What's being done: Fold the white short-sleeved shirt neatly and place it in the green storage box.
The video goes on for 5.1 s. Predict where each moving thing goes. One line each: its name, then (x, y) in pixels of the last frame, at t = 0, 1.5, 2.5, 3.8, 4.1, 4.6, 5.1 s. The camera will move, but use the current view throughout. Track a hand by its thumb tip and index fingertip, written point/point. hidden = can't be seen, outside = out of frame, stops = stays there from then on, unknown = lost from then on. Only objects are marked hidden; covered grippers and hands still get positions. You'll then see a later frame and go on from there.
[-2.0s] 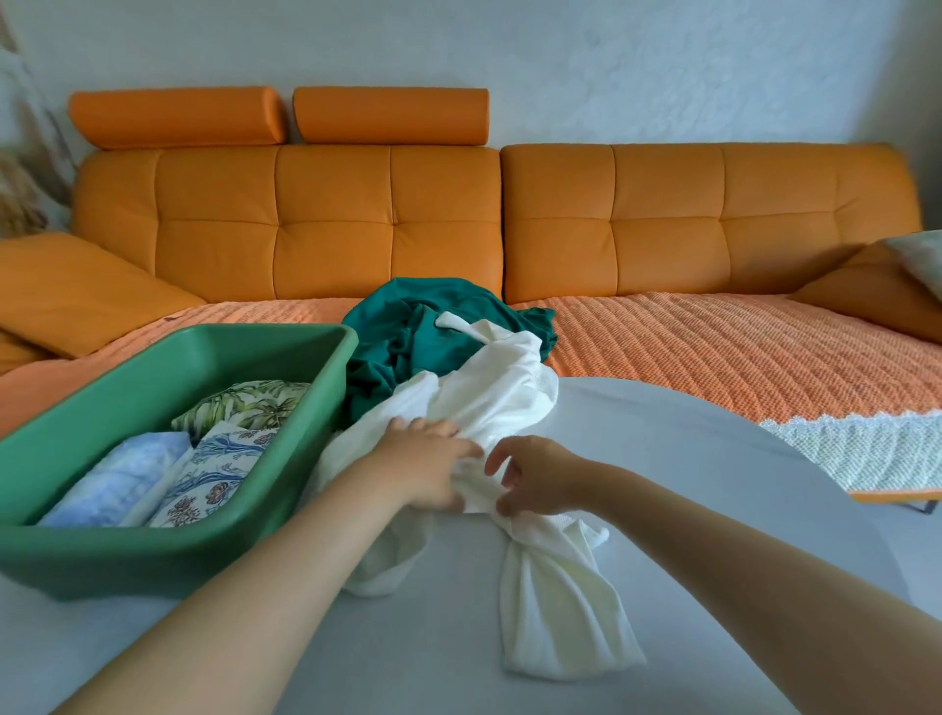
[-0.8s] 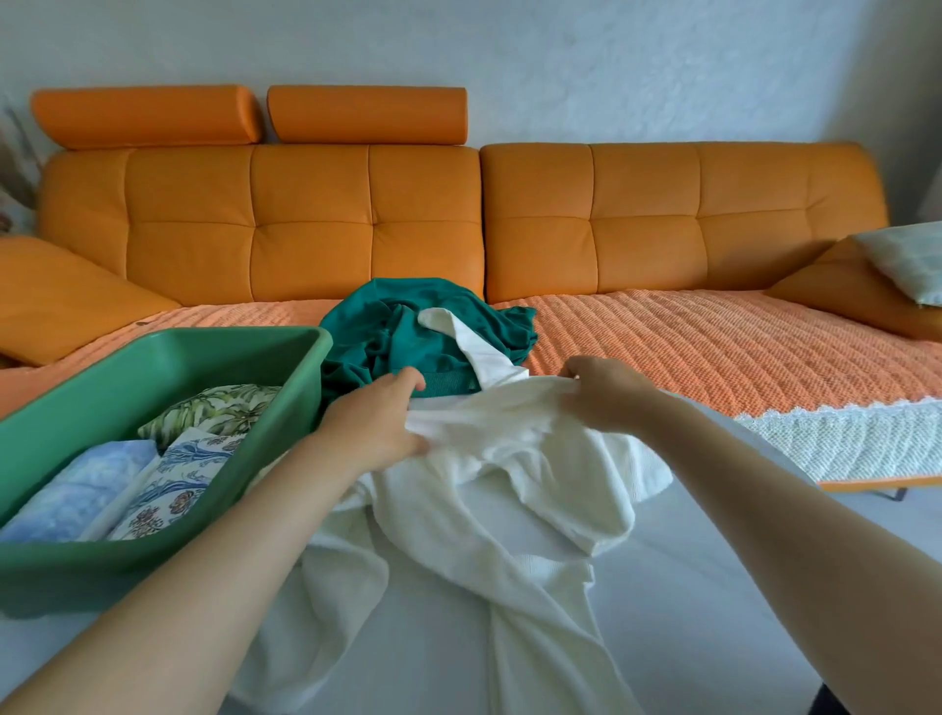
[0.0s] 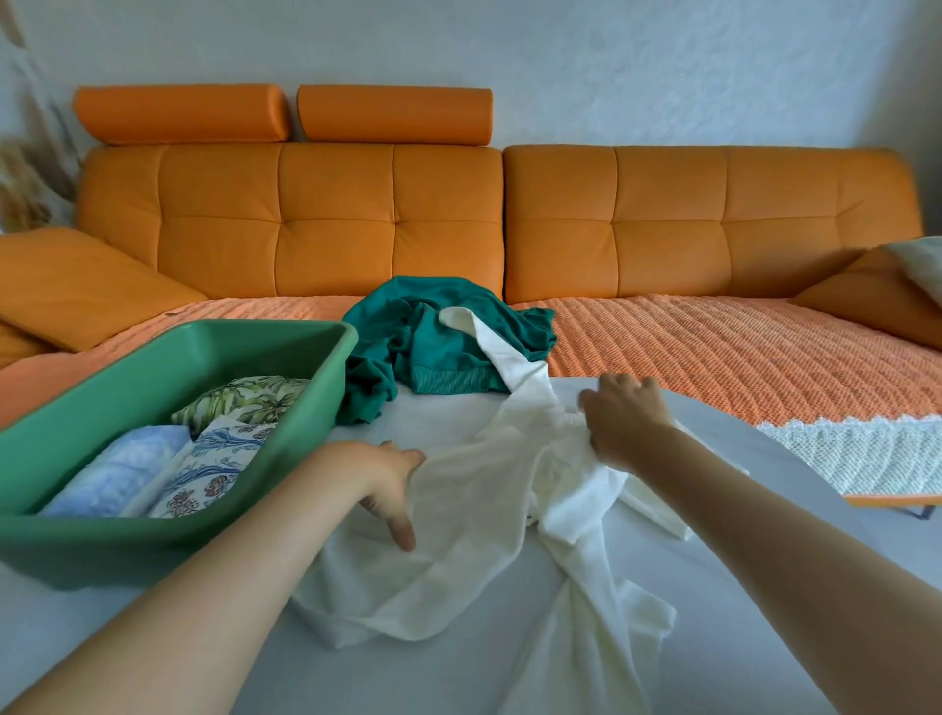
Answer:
white hooded shirt: (508, 486) (492, 475) (573, 416) (496, 429) (517, 445) (515, 435) (510, 447)
left hand: (413, 549)/(423, 459) (426, 397)/(430, 410) (540, 347)/(540, 312) (403, 439)/(398, 450) (483, 409)/(486, 367) (500, 308)/(504, 271) (504, 453)/(479, 411)
right hand: (598, 420)/(586, 409) (525, 444)/(513, 431) (599, 386)/(611, 338) (543, 450)/(510, 426) (545, 387)/(528, 345) (535, 341)/(534, 322) (513, 414)/(502, 382)

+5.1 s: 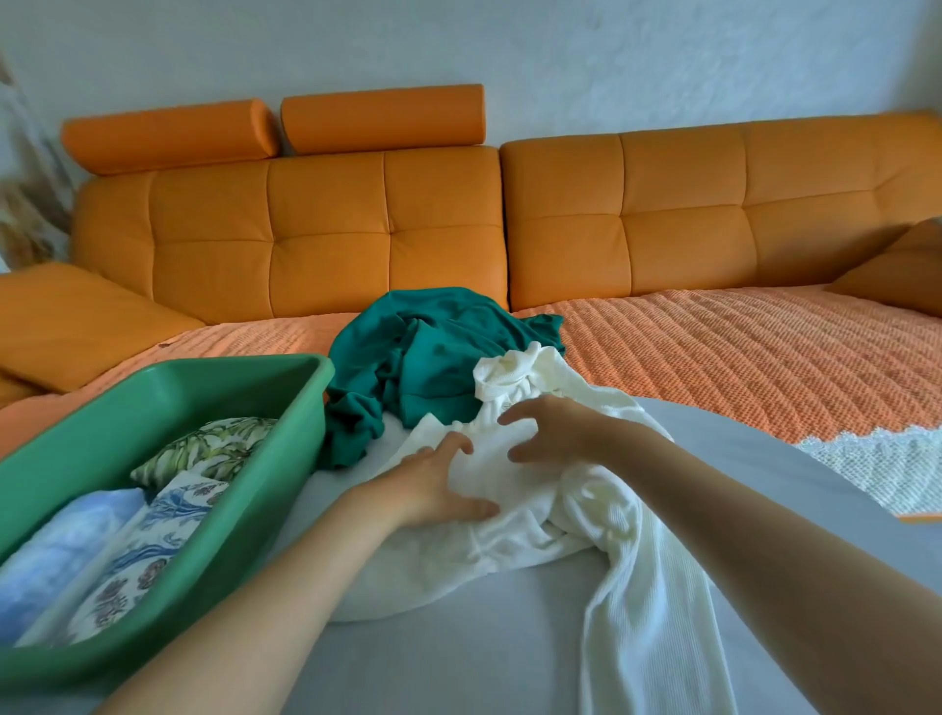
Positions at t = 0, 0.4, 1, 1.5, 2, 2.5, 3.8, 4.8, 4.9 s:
white hooded shirt: (508, 494) (503, 475) (540, 475) (529, 480) (535, 475) (541, 544) (586, 616) (515, 667) (517, 653)
left hand: (499, 505)/(472, 451) (361, 464)/(368, 448) (423, 485)/(487, 448) (492, 505)/(515, 491) (430, 416)/(469, 417) (535, 583)/(513, 561) (590, 650)/(595, 656) (478, 562)/(478, 562) (471, 586)/(468, 518)
right hand: (510, 455)/(498, 415) (561, 555)/(543, 433) (649, 437)/(625, 427) (550, 535)/(542, 483) (639, 415)/(611, 377) (595, 575)/(573, 553) (600, 549)/(560, 558) (565, 560)/(551, 552) (556, 589)/(530, 533)

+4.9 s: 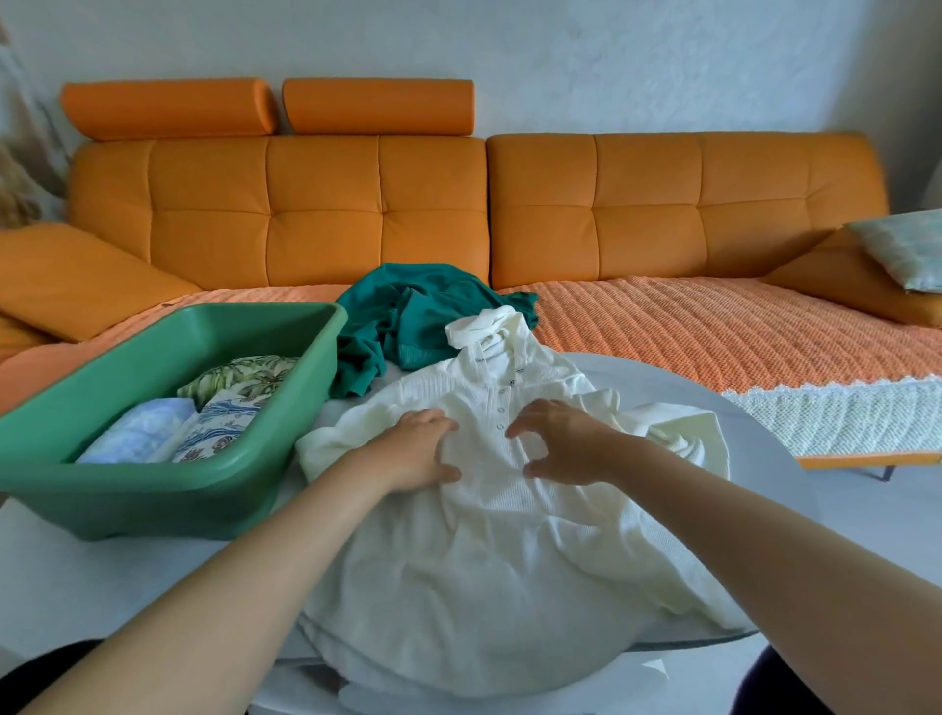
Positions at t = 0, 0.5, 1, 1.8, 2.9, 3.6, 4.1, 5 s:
white hooded shirt: (493, 516) (501, 540) (497, 508) (490, 480) (494, 513) (496, 510) (494, 512) (503, 505)
left hand: (460, 469)/(458, 427) (452, 466)/(416, 455) (454, 432)/(426, 391) (435, 308)/(434, 310) (418, 409)/(454, 402) (482, 397)/(470, 369) (446, 442)/(470, 441) (433, 375)/(430, 382)
right hand: (523, 469)/(505, 434) (517, 459)/(535, 439) (528, 436)/(542, 385) (492, 357)/(487, 314) (530, 419)/(499, 415) (510, 361)/(517, 367) (517, 411)/(510, 412) (560, 367)/(557, 373)

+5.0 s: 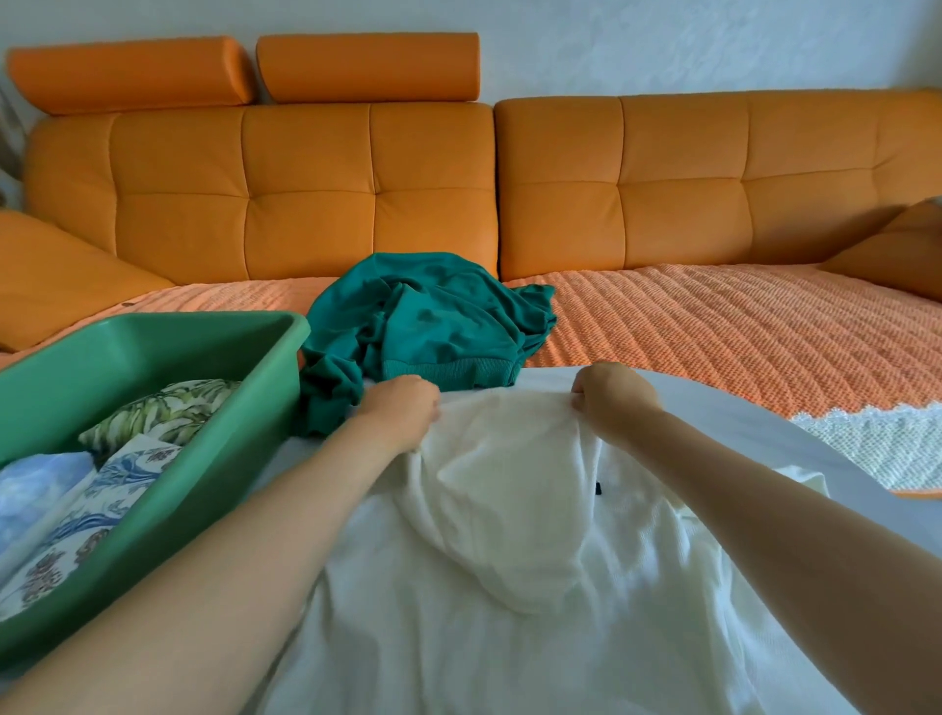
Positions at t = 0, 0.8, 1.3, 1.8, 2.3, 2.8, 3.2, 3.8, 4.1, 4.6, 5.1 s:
white hooded shirt: (515, 582) (512, 573) (508, 594) (513, 614) (513, 628) (523, 636) (535, 613) (569, 575) (564, 567) (540, 587) (544, 598)
left hand: (423, 405)/(421, 413) (452, 404)/(458, 401) (437, 504)/(438, 493) (372, 482)/(394, 505) (454, 524)/(463, 522) (471, 547)/(477, 564) (508, 550)/(513, 484) (592, 452)/(576, 406) (571, 423)/(565, 397) (370, 480)/(331, 463) (315, 441)/(312, 412)
right hand: (590, 392)/(585, 399) (508, 432)/(502, 400) (529, 509)/(484, 510) (551, 446)/(554, 450) (550, 501)/(535, 505) (539, 562)/(562, 571) (541, 505)/(525, 450) (621, 436)/(625, 400) (624, 412)/(623, 383) (420, 506)/(415, 437) (425, 524)/(414, 462)

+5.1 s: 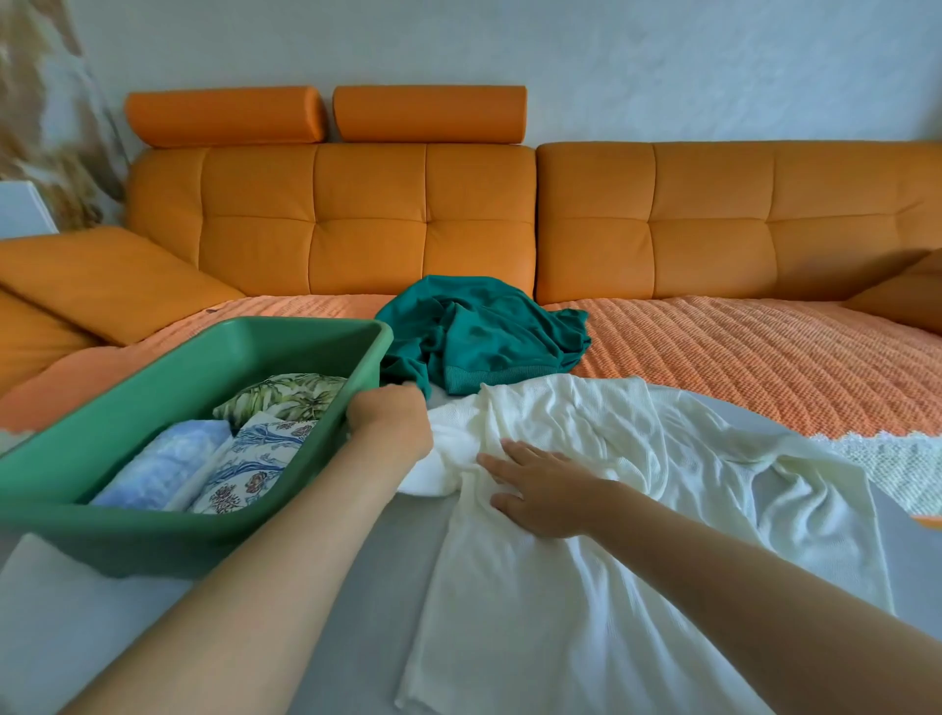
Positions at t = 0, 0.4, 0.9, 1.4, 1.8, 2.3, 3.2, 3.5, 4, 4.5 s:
white hooded shirt: (589, 560) (607, 556) (609, 557) (606, 559) (608, 559) (607, 560) (610, 560) (609, 562) (604, 557) (605, 555)
left hand: (405, 423)/(400, 400) (514, 360)/(526, 386) (524, 463)/(505, 442) (494, 473)/(491, 470) (503, 460)/(534, 448) (511, 481)/(533, 476) (468, 418)/(465, 438) (498, 476)/(488, 475) (447, 412)/(465, 405) (453, 461)/(514, 414)
right hand: (491, 494)/(479, 447) (536, 382)/(519, 388) (574, 443)/(564, 405) (661, 417)/(663, 406) (609, 427)/(594, 426) (575, 451)/(578, 450) (629, 417)/(621, 423) (630, 411)/(648, 427) (637, 444)/(630, 432) (676, 407)/(649, 364)

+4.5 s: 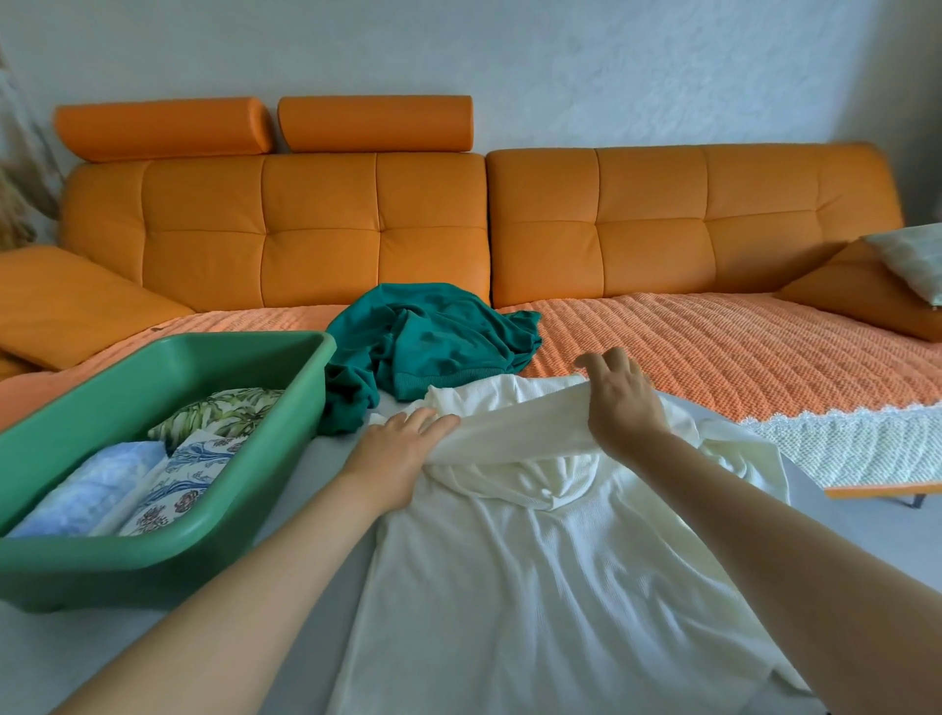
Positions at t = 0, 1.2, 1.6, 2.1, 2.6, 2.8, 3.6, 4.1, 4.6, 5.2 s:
white hooded shirt: (545, 545) (550, 544) (543, 536) (530, 518) (517, 511) (516, 508) (538, 514) (558, 521) (576, 528) (584, 539)
left hand: (397, 466)/(455, 416) (423, 461)/(456, 405) (428, 492)/(382, 418) (425, 463)/(405, 456) (426, 477)/(408, 466) (419, 473)/(389, 458) (442, 439)/(427, 407) (556, 432)/(557, 410) (589, 479)/(603, 421) (651, 489)/(634, 444)
right hand: (607, 399)/(581, 360) (598, 466)/(571, 446) (466, 416)/(445, 399) (455, 389)/(453, 400) (402, 382)/(416, 379) (422, 373)/(433, 375) (481, 429)/(478, 420) (611, 429)/(602, 413) (658, 403)/(663, 408) (687, 455)/(702, 456)

